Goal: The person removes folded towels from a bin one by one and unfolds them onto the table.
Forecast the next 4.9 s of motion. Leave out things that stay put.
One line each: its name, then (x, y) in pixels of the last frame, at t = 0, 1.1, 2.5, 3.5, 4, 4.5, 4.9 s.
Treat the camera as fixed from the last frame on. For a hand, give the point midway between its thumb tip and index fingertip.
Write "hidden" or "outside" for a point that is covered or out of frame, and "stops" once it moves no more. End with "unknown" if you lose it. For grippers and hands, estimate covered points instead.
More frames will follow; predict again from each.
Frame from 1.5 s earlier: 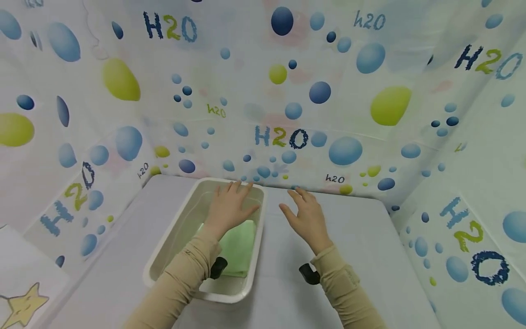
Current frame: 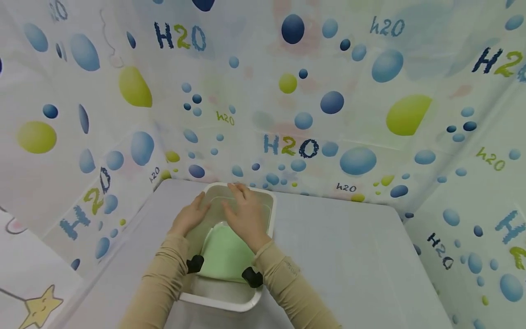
light green towel: (228, 253) (228, 253) (228, 253) (228, 253) (211, 254) stops
left hand: (200, 197) (190, 194) stops
right hand: (220, 193) (209, 191) (208, 201) (203, 219) (203, 229) (202, 233) (203, 239)

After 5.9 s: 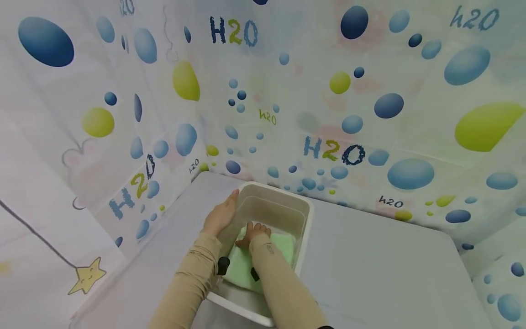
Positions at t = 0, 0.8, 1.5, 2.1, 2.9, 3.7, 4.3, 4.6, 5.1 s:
light green towel: (250, 260) (258, 241) (262, 242) (265, 228) (269, 233) (266, 236) (274, 236) (285, 228) (301, 223)
left hand: (229, 191) (229, 191) (230, 189) (227, 190) (249, 224) (255, 210) (254, 206) (251, 204) (255, 199)
right hand: (237, 234) (236, 222) (244, 215) (249, 206) (259, 208) (264, 208) (279, 197) (303, 184) (329, 183)

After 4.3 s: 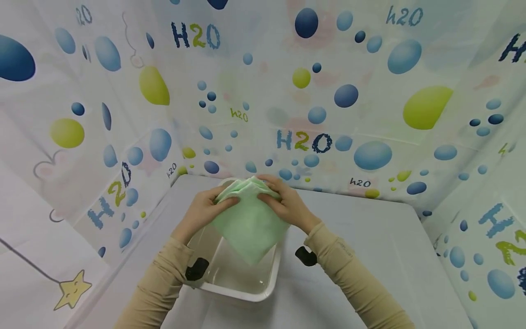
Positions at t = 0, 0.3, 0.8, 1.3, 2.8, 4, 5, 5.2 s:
light green towel: (250, 221) (259, 213) (273, 207) (292, 213) (348, 256) (336, 265) (341, 264) (342, 264)
left hand: (231, 198) (228, 197) (231, 191) (257, 206) (329, 239) (314, 247) stops
right hand: (252, 187) (273, 173) (296, 170) (317, 181) (355, 241) (348, 255) (328, 271) (324, 269)

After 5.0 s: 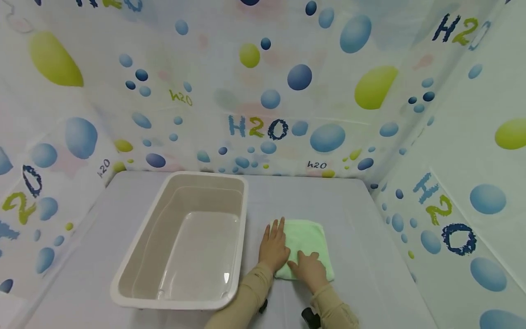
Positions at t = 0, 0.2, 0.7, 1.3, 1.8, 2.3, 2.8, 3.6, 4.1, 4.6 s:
light green towel: (302, 249) (303, 248) (299, 244) (293, 237) stops
left hand: (278, 239) (278, 238) (275, 239) (273, 250) (276, 254) (272, 238) (268, 236) (257, 247) (255, 246) (262, 247)
right hand: (290, 258) (286, 257) (288, 253) (293, 244) (290, 235) (291, 236) (288, 233) (256, 228) (259, 232) (279, 231)

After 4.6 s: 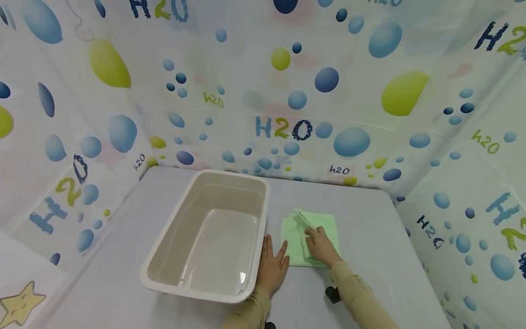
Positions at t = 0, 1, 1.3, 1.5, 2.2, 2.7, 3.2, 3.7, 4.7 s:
light green towel: (311, 239) (326, 242) (331, 242) (333, 243) (339, 243) (340, 242) (338, 242) (338, 242) (330, 243)
right hand: (298, 235) (360, 248) (369, 250) (374, 249) (345, 238) (325, 234) (318, 233) (317, 234) (312, 240)

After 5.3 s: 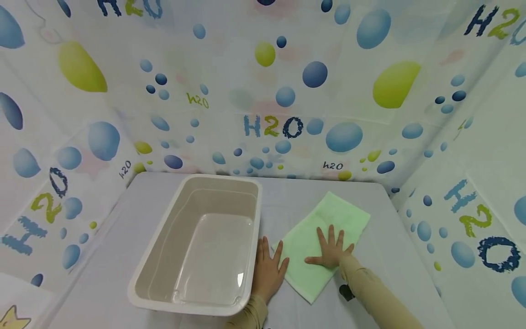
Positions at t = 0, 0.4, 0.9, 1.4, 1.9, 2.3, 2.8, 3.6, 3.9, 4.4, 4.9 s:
light green towel: (321, 244) (322, 244) (319, 242) (309, 240) stops
right hand: (306, 243) (313, 251) (308, 246) (302, 246) (301, 245) (301, 246) (297, 242) (281, 235) (281, 232) (284, 232) (298, 226)

